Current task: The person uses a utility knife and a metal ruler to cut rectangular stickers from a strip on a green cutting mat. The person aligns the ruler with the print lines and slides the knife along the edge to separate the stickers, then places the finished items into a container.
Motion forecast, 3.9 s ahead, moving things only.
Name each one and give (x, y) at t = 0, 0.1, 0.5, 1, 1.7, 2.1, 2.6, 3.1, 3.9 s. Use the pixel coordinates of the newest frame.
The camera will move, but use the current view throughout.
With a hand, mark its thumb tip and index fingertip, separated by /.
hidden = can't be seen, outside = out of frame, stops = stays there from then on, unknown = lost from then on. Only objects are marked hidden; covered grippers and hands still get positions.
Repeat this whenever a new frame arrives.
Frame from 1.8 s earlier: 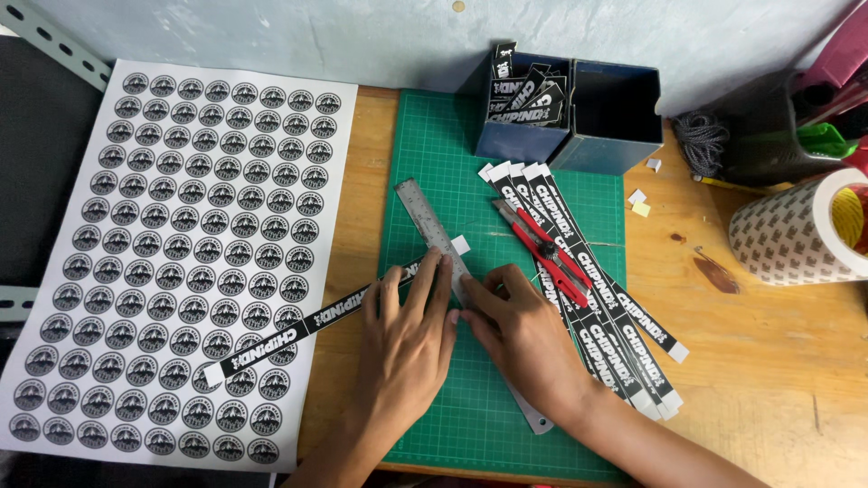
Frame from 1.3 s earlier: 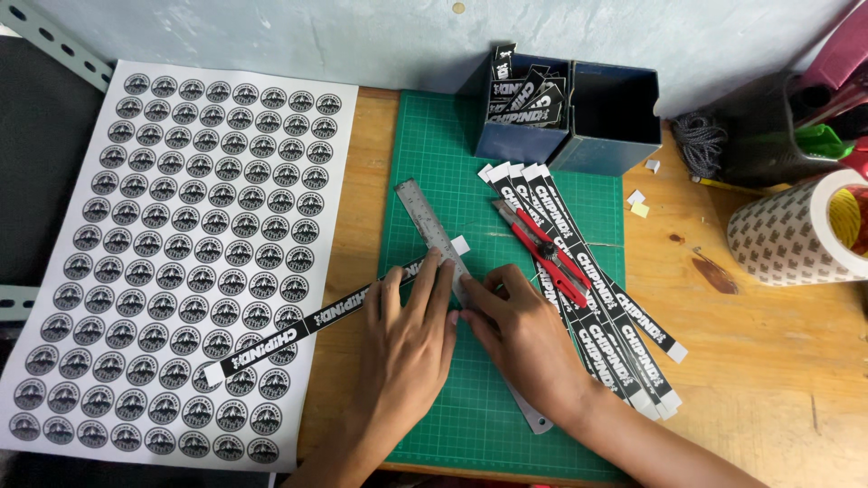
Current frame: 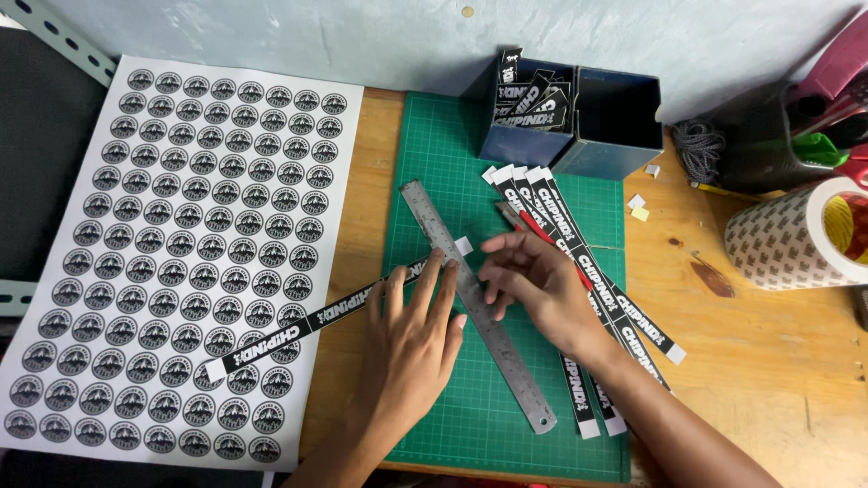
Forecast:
red utility knife: (544, 244) (544, 244) (544, 244) (544, 244) (537, 232) (538, 254) (552, 254) (534, 250) (495, 294)
right hand: (488, 274)/(482, 251) (498, 254)/(481, 260) (482, 280)/(478, 261) (496, 275)/(477, 257) (536, 251)/(553, 234) (542, 276)/(545, 246) (558, 276)/(564, 251) (532, 276)/(535, 241) (473, 320)/(470, 274)

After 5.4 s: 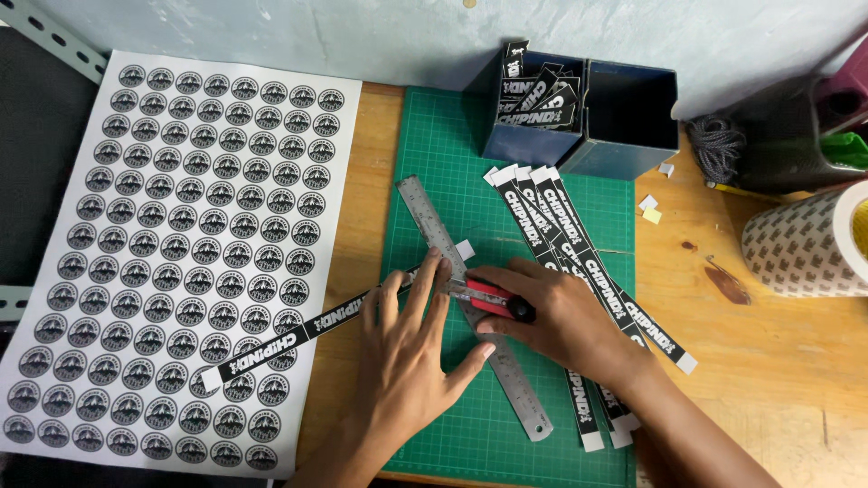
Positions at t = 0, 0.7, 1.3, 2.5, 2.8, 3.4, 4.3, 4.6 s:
metal ruler: (473, 304) (473, 306) (473, 309) (470, 320) (477, 319) (480, 320) (477, 316) (443, 334)
red utility knife: (499, 301) (501, 295) (484, 293) (580, 314) (580, 314) (580, 314) (506, 357) (474, 381)
black sticker strip with white end: (336, 316) (335, 317) (330, 322) (332, 324) (338, 326) (342, 332) (377, 334) (374, 339)
left hand: (492, 345)/(447, 297) (493, 345)/(450, 267) (493, 346)/(453, 270) (492, 353)/(445, 286) (497, 353)/(452, 282) (501, 357)/(457, 283) (434, 357)/(427, 314) (419, 376)/(417, 328)
right hand: (478, 331)/(471, 271) (482, 328)/(477, 274) (493, 303)/(479, 242) (467, 258)/(470, 238) (468, 253)/(471, 251) (640, 211)/(627, 207) (483, 353)/(490, 304) (468, 372)/(455, 323)

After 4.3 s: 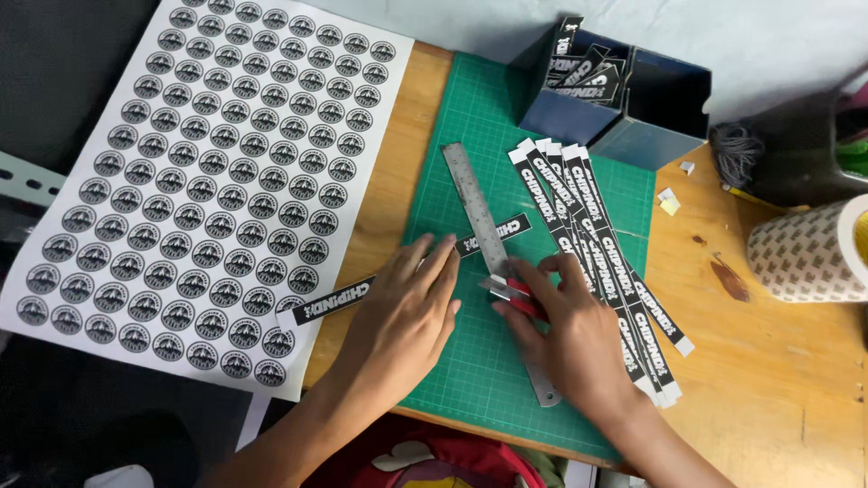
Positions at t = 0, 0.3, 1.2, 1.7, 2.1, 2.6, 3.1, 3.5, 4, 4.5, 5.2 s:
metal ruler: (499, 271) (467, 281) (452, 285) (454, 283) (453, 281) (454, 284) (455, 279) (456, 286) (461, 290) (472, 299) (463, 298)
red utility knife: (529, 302) (495, 322) (492, 339) (492, 339) (504, 301) (483, 276) (471, 286) (518, 333) (536, 349) stops
black sticker strip with white end: (404, 271) (403, 273) (399, 269) (403, 268) (402, 268) (403, 272) (403, 270) (363, 287) (367, 288) (380, 281) (389, 253)
black rectangular logo sticker: hidden hidden hidden hidden hidden hidden (480, 235) (480, 235) (513, 257) (603, 144) (582, 87)
left hand: (456, 301)/(454, 260) (441, 314)/(446, 268) (459, 310)/(440, 242) (452, 337)/(441, 242) (473, 315)/(446, 263) (471, 316)/(449, 266) (466, 312)/(448, 277) (474, 317)/(449, 270) (475, 315)/(449, 284) (485, 326)/(467, 288) (464, 317)/(464, 265)
right hand: (500, 306)/(513, 261) (482, 324)/(477, 275) (473, 348)/(467, 289) (470, 346)/(465, 286) (485, 336)/(485, 268) (483, 297)/(478, 240) (477, 312)/(469, 260) (511, 347)/(508, 302) (525, 283)/(532, 248) (631, 167)/(616, 157) (516, 338)/(539, 302)

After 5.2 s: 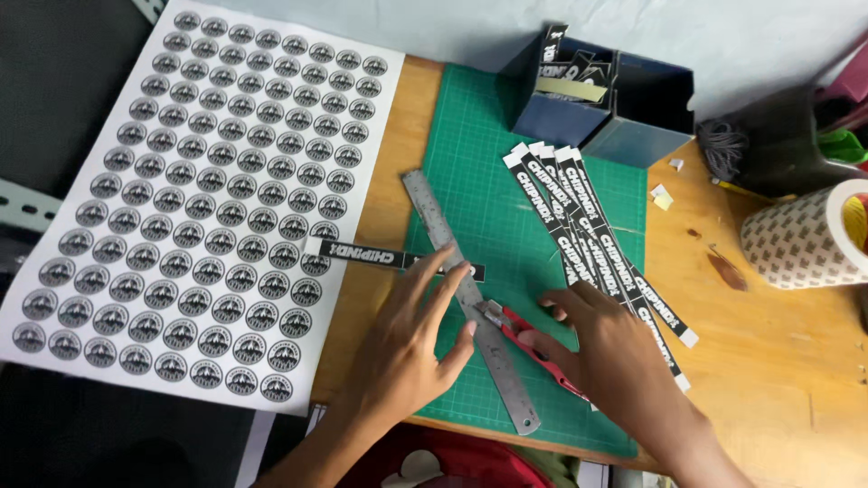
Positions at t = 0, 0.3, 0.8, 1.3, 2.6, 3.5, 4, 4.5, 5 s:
metal ruler: (469, 300) (470, 299) (473, 296) (492, 273) (461, 286) (457, 276) stops
red utility knife: (540, 348) (533, 340) (507, 341) (524, 312) (508, 326) (507, 323) (506, 324) (506, 324) (517, 300)
black sticker strip with white end: (393, 259) (397, 266) (424, 279) (448, 277) (454, 256) stops
left hand: (471, 319)/(468, 267) (452, 313)/(452, 275) (428, 304)/(448, 261) (451, 324)/(457, 277) (472, 336)/(445, 251) (472, 331)/(445, 251) (472, 341)/(446, 249) (474, 322)/(447, 247) (484, 308)/(447, 249)
right hand: (522, 339)/(543, 302) (509, 359)/(532, 323) (490, 348)/(504, 316) (518, 329)/(528, 303) (484, 354)/(471, 280) (486, 341)/(475, 278) (484, 343)/(475, 279) (484, 343)/(476, 279) (502, 329)/(493, 257)

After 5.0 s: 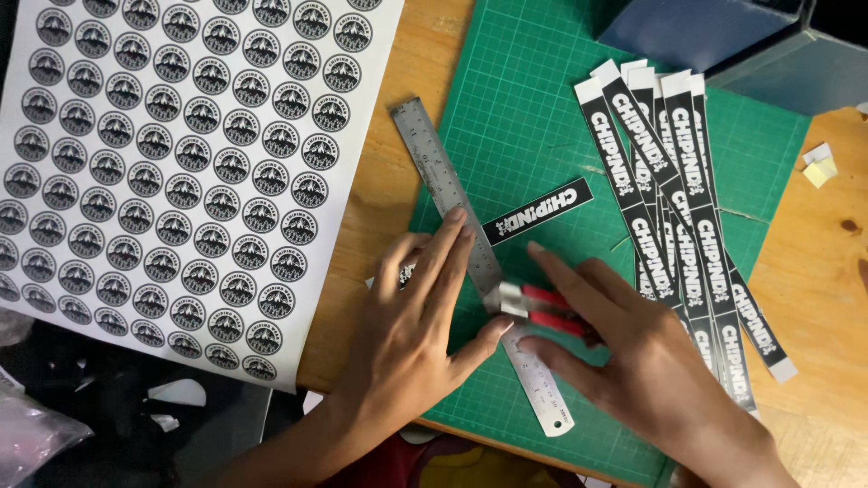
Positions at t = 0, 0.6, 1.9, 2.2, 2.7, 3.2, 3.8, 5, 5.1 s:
metal ruler: (481, 266) (477, 272) (486, 282) (488, 285) (489, 284) (489, 283) (489, 274) (502, 297) (501, 301)
red utility knife: (556, 310) (518, 270) (568, 318) (581, 328) stops
black sticker strip with white end: (480, 237) (474, 241) (418, 270) (417, 275) (419, 273) (425, 271) (425, 268) (442, 258) (440, 262)
black rectangular logo sticker: hidden hidden (540, 218) (540, 218) (544, 216) (542, 219) (544, 205) outside outside
left hand: (509, 319)/(469, 233) (507, 322)/(470, 249) (512, 326)/(477, 256) (512, 326)/(478, 255) (516, 326)/(479, 251) (517, 325)/(480, 256) (519, 321)/(480, 243) (517, 323)/(484, 253) (514, 326)/(482, 255)
right hand: (528, 346)/(533, 249) (516, 296)/(512, 232) (539, 313)/(554, 264) (577, 223)/(597, 160) (572, 206)/(593, 145) (581, 205)/(583, 202) (582, 188)/(590, 203) outside outside

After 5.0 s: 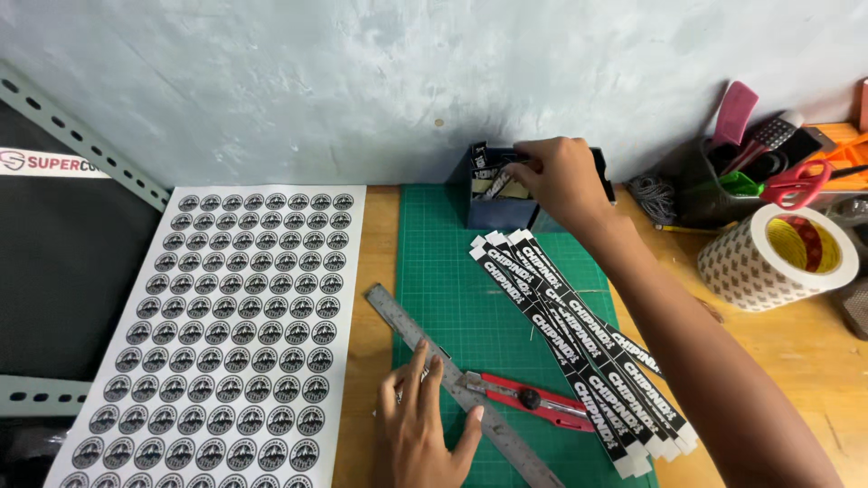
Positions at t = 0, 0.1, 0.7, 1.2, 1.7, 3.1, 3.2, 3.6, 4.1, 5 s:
metal ruler: (462, 389) (462, 391) (459, 388) (455, 369) (465, 356) (482, 334) (487, 337) (499, 324) (480, 337) (464, 345)
red utility knife: (528, 399) (528, 399) (509, 361) (497, 401) (513, 375) (523, 341) (525, 337) (538, 323) (518, 349) (488, 385)
black sticker strip with white end: (415, 375) (414, 378) (417, 379) (414, 379) (439, 376) (449, 319) (451, 317) (442, 305) (426, 308) (423, 314)
left hand: (480, 406)/(440, 362) (478, 407)/(439, 363) (480, 405)/(440, 359) (422, 421)/(421, 373) (430, 420)/(442, 383) (408, 301)/(425, 305) (423, 318)/(451, 316) (434, 326)/(439, 314) (438, 343)/(428, 313) (434, 349)/(436, 310)
right hand: (509, 169)/(540, 176) (521, 178)/(524, 154) (501, 371)/(508, 353) (486, 409)/(478, 370) (500, 384)/(500, 350) (498, 358)/(496, 336) (496, 353)/(503, 338) (509, 339)/(513, 323) (493, 358)/(494, 344) (479, 392)/(467, 334)

